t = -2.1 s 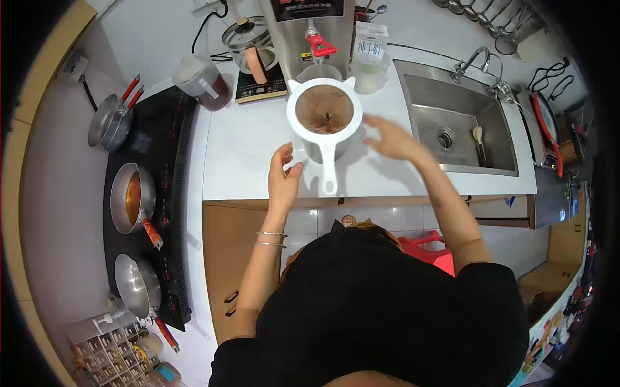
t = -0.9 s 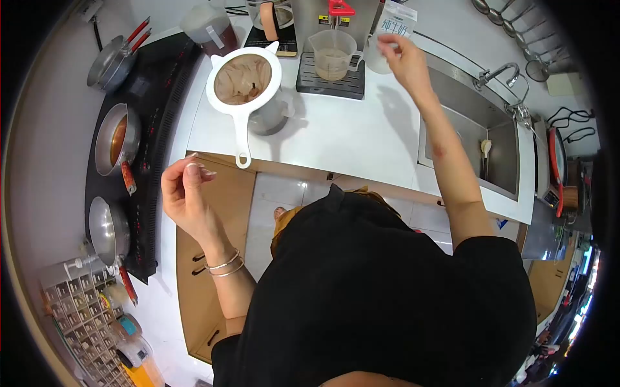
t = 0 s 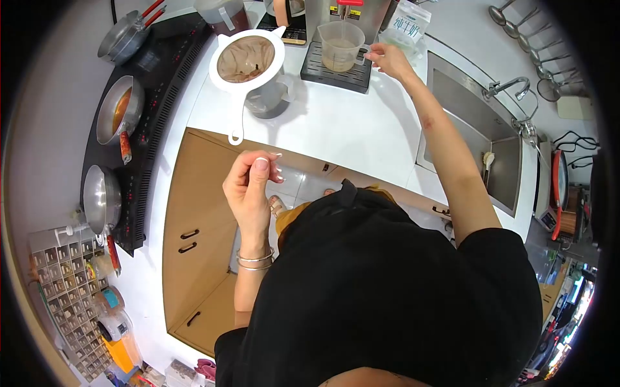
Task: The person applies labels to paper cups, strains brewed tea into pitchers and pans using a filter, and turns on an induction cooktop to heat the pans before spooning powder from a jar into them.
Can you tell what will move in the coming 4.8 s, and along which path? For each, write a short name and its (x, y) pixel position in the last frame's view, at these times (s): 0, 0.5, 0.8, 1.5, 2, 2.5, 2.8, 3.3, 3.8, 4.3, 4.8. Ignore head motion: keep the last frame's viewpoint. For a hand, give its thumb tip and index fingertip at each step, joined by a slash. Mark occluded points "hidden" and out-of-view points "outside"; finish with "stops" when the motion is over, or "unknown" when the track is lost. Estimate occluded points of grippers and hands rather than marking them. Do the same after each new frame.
small clear measuring cup: (340, 46) (340, 46) (341, 46) (343, 47) (344, 48) (342, 46) (342, 46) (287, 63) (75, 187) (100, 194) (92, 188)
left hand: (261, 158)/(272, 158) (263, 152)/(274, 152) (264, 143)/(276, 145) (358, 5)/outside (354, 8)/(351, 5) outside outside (98, 213)/(101, 209) (108, 253)/(115, 243) (108, 256)/(114, 246) (108, 257)/(114, 248)
right hand: (365, 55)/(369, 49) (365, 50)/(367, 44) (368, 49)/(369, 42) (364, 48)/(365, 45) (362, 49)/(364, 47) (361, 51)/(364, 55) (365, 52)/(364, 59) (374, 53)/(368, 60) (66, 184)/(73, 187) (91, 194)/(95, 189) (93, 194)/(90, 194)

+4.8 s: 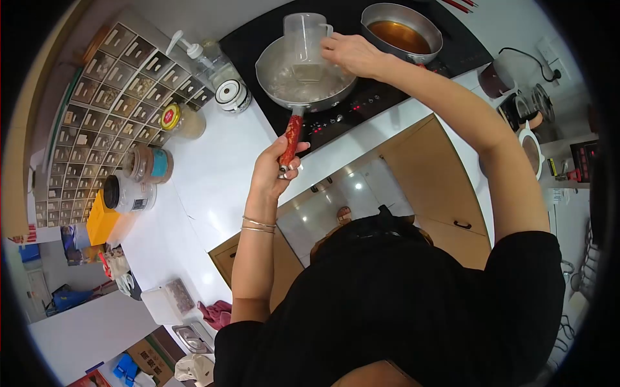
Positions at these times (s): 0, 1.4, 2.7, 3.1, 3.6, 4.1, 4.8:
white mesh strainer: (530, 155) (528, 158) (502, 101) (500, 110) stops
large clear measuring pitcher: (505, 170) (505, 170) (512, 156) (532, 162) (529, 152) (527, 147) (527, 147)
small clear measuring cup: (306, 46) (533, 193) (482, 120) stops
left hand: (282, 138)/(295, 134) (518, 171)/(509, 183) (494, 123)/(496, 132) (485, 112)/(484, 125) (483, 106)/(480, 118) stops
right hand: (334, 59)/(332, 56) (535, 210)/(531, 213) (527, 176)/(519, 178) (552, 163)/(548, 174) (543, 136)/(543, 149) (541, 128)/(541, 141) (539, 126)/(541, 138)

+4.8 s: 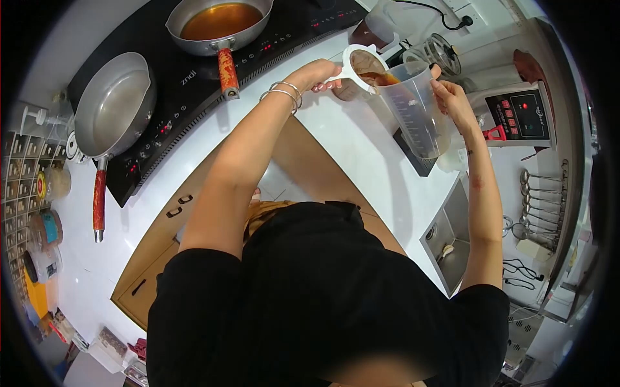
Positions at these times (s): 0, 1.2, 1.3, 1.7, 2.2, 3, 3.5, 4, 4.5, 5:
white mesh strainer: (366, 68) (368, 69) (368, 69) (369, 68) (370, 68) (432, 123) (503, 91) outside outside outside
large clear measuring pitcher: (415, 110) (416, 109) (416, 109) (415, 110) (406, 124) (398, 143) (463, 108) outside outside outside
right hand: (431, 81)/(435, 96) (429, 77)/(436, 93) (429, 77)/(436, 93) (432, 83)/(436, 99) (432, 143)/(424, 153) (414, 158)/(401, 165) (492, 133)/(481, 141) outside outside (378, 98)/(379, 98)

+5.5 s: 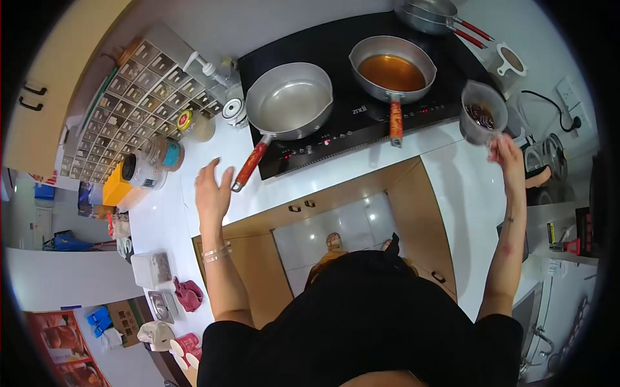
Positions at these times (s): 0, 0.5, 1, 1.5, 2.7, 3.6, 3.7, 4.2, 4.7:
small clear measuring cup: (482, 113) (309, 66) (301, 60) (287, 59) (529, 237) stops
left hand: (231, 171)/(220, 162) (252, 162)/(255, 153) (249, 161)/(253, 152) (248, 162)/(253, 152) (251, 155)/(247, 143) (270, 252)/(271, 247) (272, 255)/(272, 251) (259, 268)/(263, 269) (269, 255)/(273, 257)
right hand: (499, 138)/(490, 145) (321, 74)/(327, 80) (310, 79)/(315, 76) (306, 87)/(308, 84) (489, 228)/(490, 219) (318, 174)/(303, 147) (315, 175)/(299, 145) (310, 177)/(297, 146) (316, 172)/(309, 151)

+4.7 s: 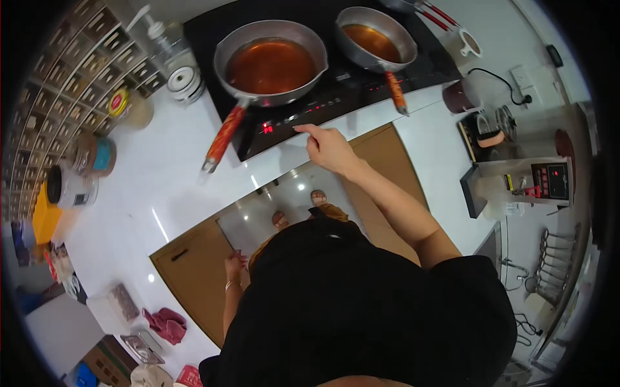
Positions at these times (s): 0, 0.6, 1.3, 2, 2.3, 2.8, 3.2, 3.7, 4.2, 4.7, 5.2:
clear jar of brown powder: (92, 155) (92, 155) (92, 155) (92, 155) (92, 155) (92, 155) (92, 155) (103, 159) (162, 115) (173, 97) (185, 83)
metal spoon: hidden hidden hidden hidden hidden hidden hidden (73, 162) (73, 162) (173, 104) (205, 79)
left hand: (238, 250)/(242, 251) (273, 234)/(274, 235) (286, 234)/(283, 237) (286, 234)/(282, 239) (281, 234)/(282, 237) (139, 192)/(151, 186) (101, 197)/(108, 191) (85, 188)/(96, 165) (112, 138)/(130, 116) (121, 124)/(139, 104) (129, 102)/(150, 85)
right hand: (312, 144)/(301, 121) (400, 107)/(398, 79) (393, 110)/(387, 84) (391, 109)/(385, 81) (392, 108)/(383, 89) (227, 189)/(206, 184) (73, 152)/(85, 129) (76, 173)/(74, 141) (120, 93)/(99, 76) (136, 101)/(129, 87) (162, 69)/(167, 77)

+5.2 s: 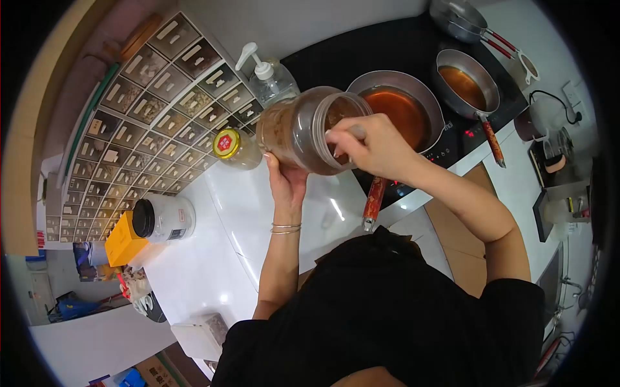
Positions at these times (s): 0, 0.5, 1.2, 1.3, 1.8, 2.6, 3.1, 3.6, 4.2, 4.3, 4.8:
clear jar of brown powder: (310, 132) (329, 111) (322, 99) (326, 98) (326, 98) (320, 89) (323, 90) (309, 84) (323, 84) (327, 83) (311, 80)
metal spoon: (345, 134) (389, 98) (355, 102) (355, 106) (386, 85) (367, 96) (379, 83) (427, 93) (360, 80) (368, 79) (410, 74)
left hand: (264, 153)/(280, 134) (282, 126)/(301, 111) (284, 107)/(297, 96) (288, 105)/(300, 95) (285, 107)/(302, 96) (279, 99)/(290, 90) (283, 102)/(298, 93) (271, 99)/(281, 91) (287, 92)/(299, 84) (287, 92)/(299, 83) (279, 89)/(287, 83)
right hand: (338, 136)/(336, 142) (421, 80)/(405, 90) (382, 103)/(379, 93) (364, 97)/(362, 92) (417, 68)/(402, 76) (405, 101)/(400, 90) (407, 65)/(394, 76) (450, 93)/(441, 91) (373, 71)/(368, 81) (388, 60)/(377, 73) (449, 60)/(433, 68)

